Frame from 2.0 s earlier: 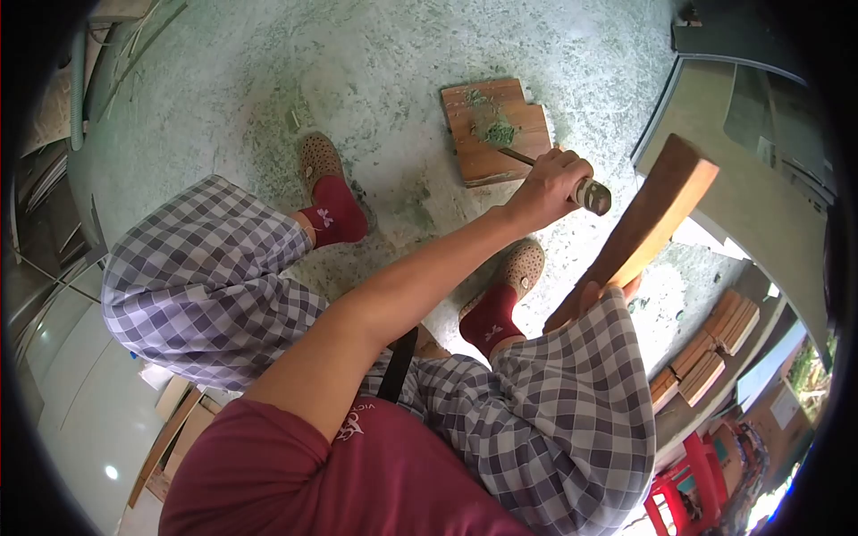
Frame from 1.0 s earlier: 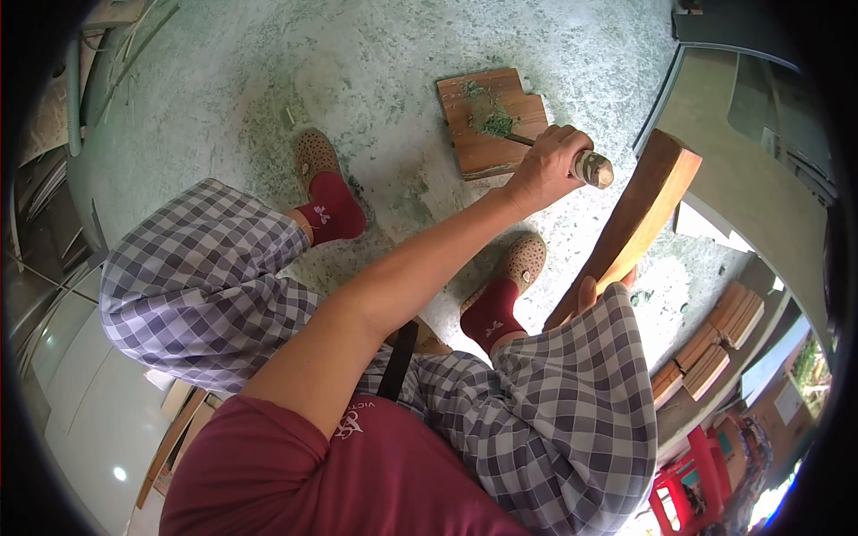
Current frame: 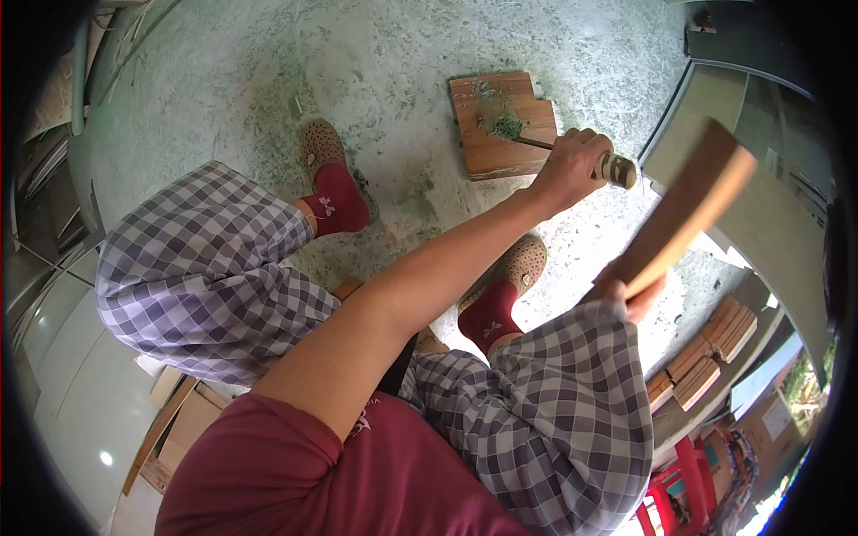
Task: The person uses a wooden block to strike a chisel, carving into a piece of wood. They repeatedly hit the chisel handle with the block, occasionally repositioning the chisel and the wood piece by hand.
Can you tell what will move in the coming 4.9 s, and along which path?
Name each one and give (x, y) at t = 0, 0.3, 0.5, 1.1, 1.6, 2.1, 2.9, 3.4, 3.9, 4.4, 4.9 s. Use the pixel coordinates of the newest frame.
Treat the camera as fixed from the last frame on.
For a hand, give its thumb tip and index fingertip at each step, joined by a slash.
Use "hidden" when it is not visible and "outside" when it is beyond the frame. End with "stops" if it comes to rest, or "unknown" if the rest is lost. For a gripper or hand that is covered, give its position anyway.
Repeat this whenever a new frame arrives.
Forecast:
wooden-handled chisel: (583, 158) (570, 155) (573, 152) (575, 150) (569, 159) (574, 149) (572, 140) (554, 175) (493, 95) (504, 115) (515, 130)
long curved wooden block: (670, 225) (625, 211) (679, 248) (659, 242) (677, 255) (675, 249) (616, 204) (634, 232) (641, 233) (633, 228) (584, 186)
left hand: (606, 175)/(606, 154) (598, 174)/(598, 153) (598, 168)/(595, 148) (598, 169)/(594, 145) (596, 174)/(590, 153) (601, 163)/(593, 140) (597, 155)/(593, 137) (575, 190)/(573, 174) (517, 113)/(504, 93) (519, 137)/(519, 111) (538, 153)/(532, 121)
right hand: (619, 279)/(661, 256) (588, 262)/(634, 234) (617, 290)/(664, 257) (607, 283)/(647, 261) (612, 304)/(658, 261) (610, 302)/(658, 260) (576, 249)/(623, 224) (594, 266)/(641, 248) (598, 265)/(641, 250) (593, 261)/(635, 242) (554, 277)/(612, 221)

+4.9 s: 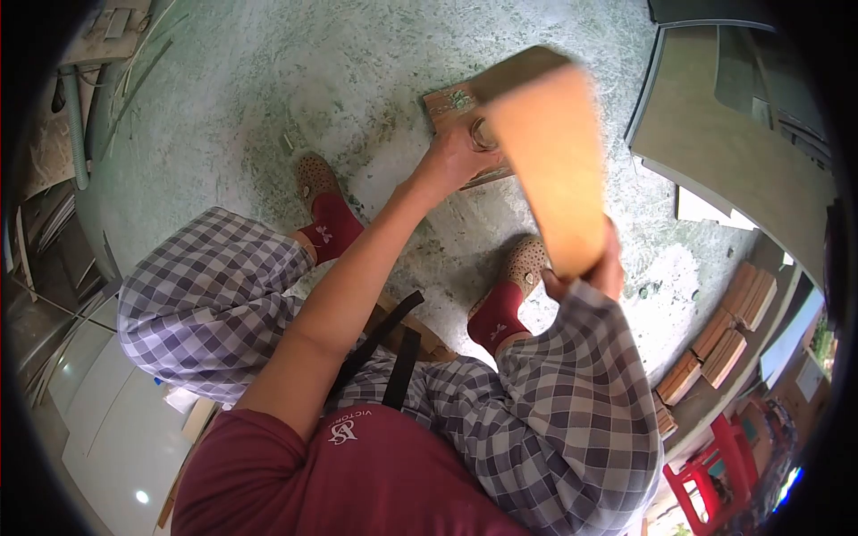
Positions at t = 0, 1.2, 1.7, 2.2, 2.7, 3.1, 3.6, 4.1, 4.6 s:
wooden-handled chisel: (481, 133) (455, 155) (453, 151) (458, 153) (462, 155) (462, 159) (454, 139) (463, 144) (467, 143)
long curved wooden block: (556, 174) (608, 200) (603, 196) (488, 184) (444, 211) (459, 204) (458, 208) (459, 210) (454, 226)
left hand: (508, 150)/(497, 121) (478, 165)/(475, 141) (471, 164)/(472, 140) (473, 163)/(473, 141) (479, 168)/(481, 144) (472, 191)/(468, 166) (463, 153)/(455, 124) (473, 160)/(472, 127) (481, 155)/(486, 127)
right hand: (541, 271)/(592, 204) (584, 241)/(620, 217) (576, 237)/(614, 216) (538, 280)/(585, 221) (506, 270)/(519, 207) (503, 283)/(523, 213) (500, 290)/(522, 220) (499, 292)/(519, 224) (510, 294)/(547, 222)

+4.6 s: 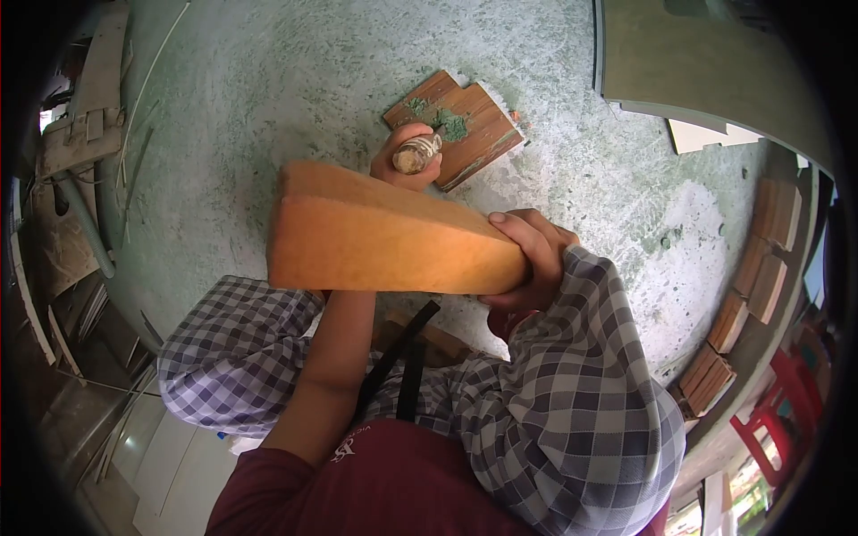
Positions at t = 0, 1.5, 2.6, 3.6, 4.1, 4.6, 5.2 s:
wooden-handled chisel: (417, 151) (400, 165) (376, 176) (422, 102) (407, 80) (438, 93) (461, 91)
long curved wooden block: (402, 241) (363, 244) (432, 166) (569, 143) (577, 139) (573, 142) (593, 118)
left hand: (436, 158)/(428, 131) (422, 168)/(408, 141) (392, 172)/(395, 162) (446, 112)/(440, 90) (429, 87)/(426, 66) (457, 105)/(457, 83) (475, 102)/(475, 88)
right hand: (485, 291)/(489, 210) (456, 276)/(435, 198) (477, 240)/(488, 171) (564, 214)/(597, 177) (565, 211)/(600, 176) (566, 210)/(600, 177) (573, 214)/(624, 138)

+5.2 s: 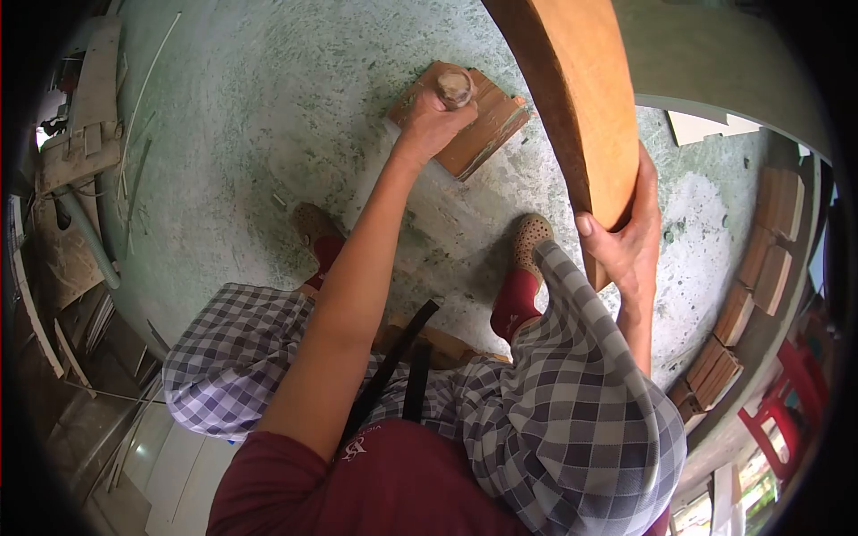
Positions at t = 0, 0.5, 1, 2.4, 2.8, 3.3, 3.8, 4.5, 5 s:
wooden-handled chisel: (453, 91) (435, 76) (462, 92) (465, 79) (455, 62) (459, 63) (455, 54) stops
long curved wooden block: (587, 114) (601, 109) (599, 110) (526, 92) (524, 86) (552, 79) (535, 64) (543, 59) (540, 53)
left hand: (468, 102)/(467, 88) (458, 88)/(456, 76) (475, 104)/(475, 92) (484, 95)/(484, 72) (480, 79)/(481, 62) (480, 77)/(478, 65) (477, 67)/(476, 50) (477, 59)/(477, 43) (476, 57)/(472, 39)
right hand: (569, 215)/(621, 134) (584, 201)/(625, 145) (580, 213)/(633, 147) (537, 155)/(574, 84) (528, 130)/(562, 75) (517, 82)/(549, 28) (503, 76)/(540, 24) (491, 46)/(531, 3) (507, 45)/(535, 21)

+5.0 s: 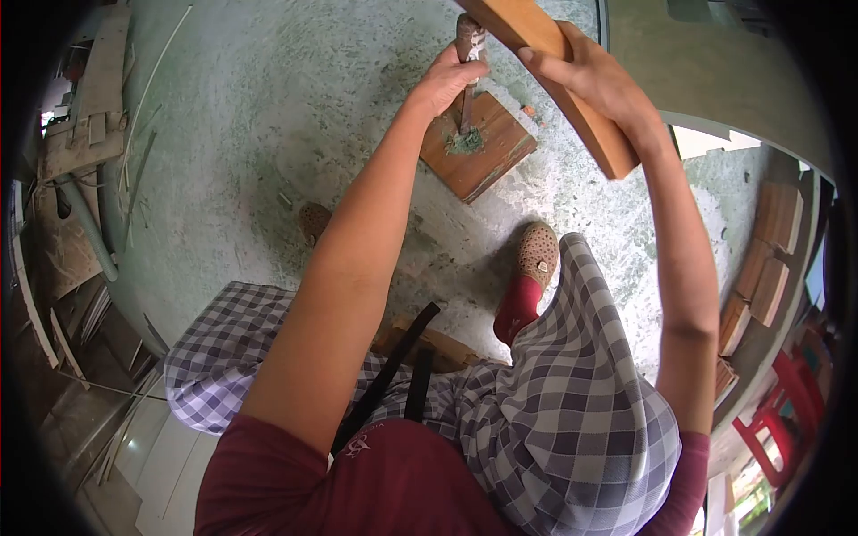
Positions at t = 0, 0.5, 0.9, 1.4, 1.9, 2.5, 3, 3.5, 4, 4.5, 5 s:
wooden-handled chisel: (469, 60) (458, 55) (444, 68) (417, 97) (417, 106) (401, 172) (405, 159) (408, 168) (416, 174) (414, 184) (426, 165)
long curved wooden block: (556, 67) (588, 119) (592, 131) (591, 132) (586, 137) (681, 204) (526, 468) (591, 334) (564, 301) (450, 255) (417, 245)
left hand: (490, 66)/(487, 48) (475, 51)/(465, 44) (455, 50)/(445, 49) (436, 82)/(428, 87) (442, 101)/(433, 97) (427, 178)/(415, 161) (428, 171)/(414, 155) (427, 176)/(418, 165) (441, 184)/(429, 173) (441, 175)/(430, 154) (445, 172)/(430, 160)
right hand: (526, 59)/(551, 35) (594, 111)/(588, 100) (598, 132)/(594, 121) (596, 135)/(593, 124) (588, 149)/(590, 134) (649, 290)/(705, 128) (422, 532)/(642, 350) (547, 386)/(627, 264) (519, 357)/(602, 249) (476, 317)/(509, 239) (444, 316)/(471, 231)

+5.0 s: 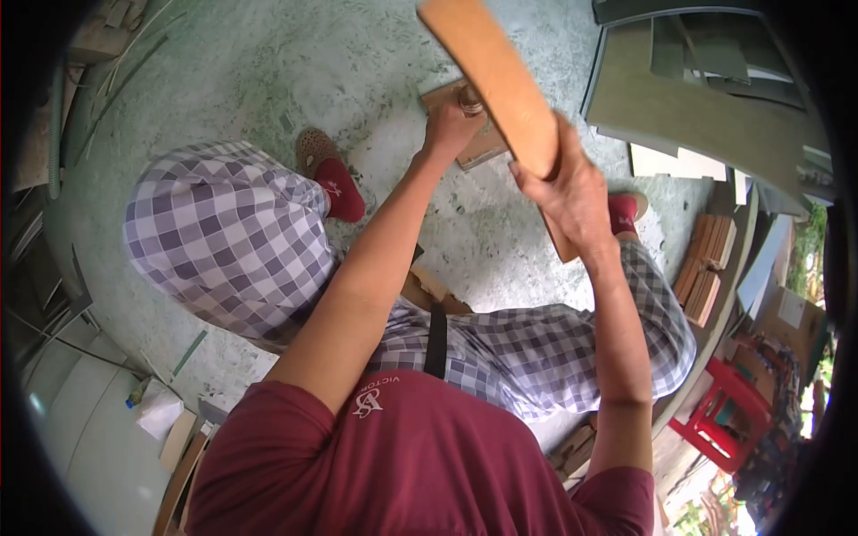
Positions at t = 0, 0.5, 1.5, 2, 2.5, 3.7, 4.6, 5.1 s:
wooden-handled chisel: (471, 102) (469, 102) (465, 112) (462, 128) (466, 131) (452, 117) stops
long curved wooden block: (513, 107) (545, 104) (501, 108) (490, 119) (491, 124) (595, 156) (592, 166) (586, 167)
left hand: (487, 109)/(473, 101) (484, 116)/(473, 105) (481, 127)/(465, 119) (485, 139)/(469, 118) (493, 139)/(476, 117) (476, 124)/(463, 114) stops
right hand: (515, 168)/(552, 107) (522, 154)/(565, 98) (507, 172)/(542, 113) (502, 185)/(530, 131) (505, 183)/(536, 131) (582, 183)/(609, 170) (580, 197)/(605, 182) (576, 198)/(601, 183)

